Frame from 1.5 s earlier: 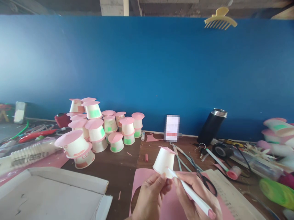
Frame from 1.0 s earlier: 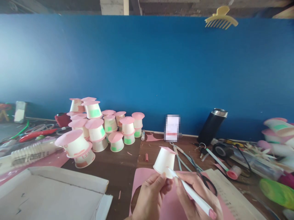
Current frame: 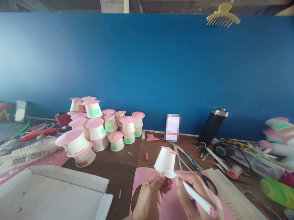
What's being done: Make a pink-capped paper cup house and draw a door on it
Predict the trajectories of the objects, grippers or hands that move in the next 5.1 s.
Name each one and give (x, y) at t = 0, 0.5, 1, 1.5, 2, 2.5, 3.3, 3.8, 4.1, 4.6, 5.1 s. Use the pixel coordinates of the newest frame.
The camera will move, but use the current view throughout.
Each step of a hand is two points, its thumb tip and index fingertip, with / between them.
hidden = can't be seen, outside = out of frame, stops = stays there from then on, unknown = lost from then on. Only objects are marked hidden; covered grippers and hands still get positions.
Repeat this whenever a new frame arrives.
white paper cup with pink cap: (165, 161) (165, 161) (165, 161) (164, 161) (165, 160) (162, 161) (170, 165) (163, 161) (163, 162) stops
white marker with pink end: (193, 193) (193, 194) (191, 194) (190, 195) (189, 196) (201, 188) (186, 172) (202, 188) (198, 191) (194, 191) (193, 191)
left hand: (165, 172)/(169, 174) (164, 172)/(169, 173) (165, 172)/(169, 175) (164, 172)/(167, 176) (162, 171)/(166, 175) (157, 170)/(159, 169) (167, 176)/(168, 175) (161, 173)/(162, 172) (165, 172)/(165, 175) (168, 174)/(169, 180) (169, 175)/(171, 180)
right hand: (178, 185)/(176, 179) (178, 184)/(175, 179) (177, 185)/(174, 183) (176, 186)/(174, 185) (177, 185)/(173, 185) (187, 179)/(184, 170) (176, 167)/(175, 163) (189, 179)/(185, 163) (181, 180)/(178, 171) (178, 182)/(175, 173) (177, 181)/(174, 172)

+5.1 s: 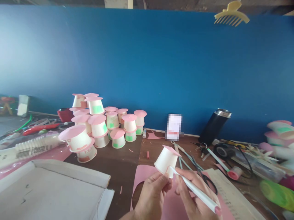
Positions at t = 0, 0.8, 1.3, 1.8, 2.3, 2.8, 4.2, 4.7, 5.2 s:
white marker with pink end: (195, 189) (195, 189) (195, 189) (194, 190) (201, 191) (197, 189) (195, 187) stops
left hand: (171, 173)/(173, 178) (171, 174)/(173, 181) (171, 174)/(173, 182) (171, 174)/(171, 185) (165, 173)/(166, 172) (169, 174)/(170, 175) (167, 173)/(166, 173) (166, 172)/(165, 174) (164, 172)/(165, 171)

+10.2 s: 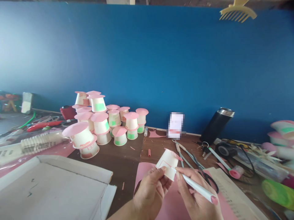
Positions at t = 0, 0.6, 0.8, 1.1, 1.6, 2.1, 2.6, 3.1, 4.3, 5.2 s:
white marker with pink end: (195, 185) (195, 185) (195, 186) (196, 186) (196, 186) (196, 187) (195, 186) (194, 188) (189, 191) (191, 171)
left hand: (164, 168)/(163, 166) (164, 167)/(163, 165) (165, 167)/(164, 166) (164, 167)/(163, 165) (164, 166)/(162, 166) (164, 167)/(162, 166) (163, 166)/(162, 165) (163, 165)/(163, 165) (162, 164)/(161, 165) (168, 168)/(167, 159)
right hand: (179, 176)/(177, 172) (180, 176)/(176, 172) (180, 176)/(176, 172) (180, 176)/(177, 171) (180, 176)/(177, 172) (180, 176)/(176, 172) (179, 177)/(175, 173) (178, 177)/(174, 173) (174, 181)/(170, 177) (182, 162)/(177, 158)

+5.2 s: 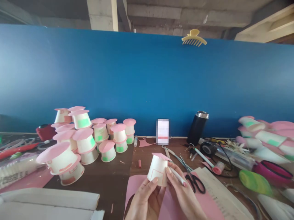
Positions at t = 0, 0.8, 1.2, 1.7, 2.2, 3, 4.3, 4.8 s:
white paper cup with pink cap: (158, 169) (152, 164) (151, 164) (154, 165) stops
white marker with pink end: (177, 176) (181, 189) (178, 189) (178, 189) (179, 188) (180, 189) (177, 189) (176, 190)
left hand: (157, 177)/(156, 168) (151, 177)/(151, 174) (150, 176)/(149, 175) (152, 177)/(153, 176) (153, 178)/(154, 177) (154, 177)/(154, 177) (153, 176)/(154, 176) (153, 176)/(153, 175)
right hand: (168, 169)/(165, 165) (175, 187)/(169, 168) (170, 183)/(165, 177) (167, 183)/(165, 178) (168, 183)/(165, 178) (168, 183)/(164, 179) (165, 184)/(162, 180) (165, 184)/(161, 181)

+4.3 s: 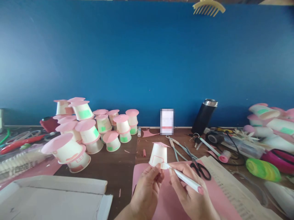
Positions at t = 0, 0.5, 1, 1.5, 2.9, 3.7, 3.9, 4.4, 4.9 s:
white marker with pink end: (185, 178) (184, 178) (183, 179) (184, 179) (184, 165) (187, 177) (184, 176) (183, 178) (185, 175)
right hand: (172, 172)/(168, 169) (172, 173)/(168, 170) (171, 173)/(167, 172) (172, 174)/(169, 174) (177, 160)/(176, 151) (175, 171)/(171, 163) (173, 172)/(171, 168) (171, 173)/(169, 172) (174, 170)/(170, 166)

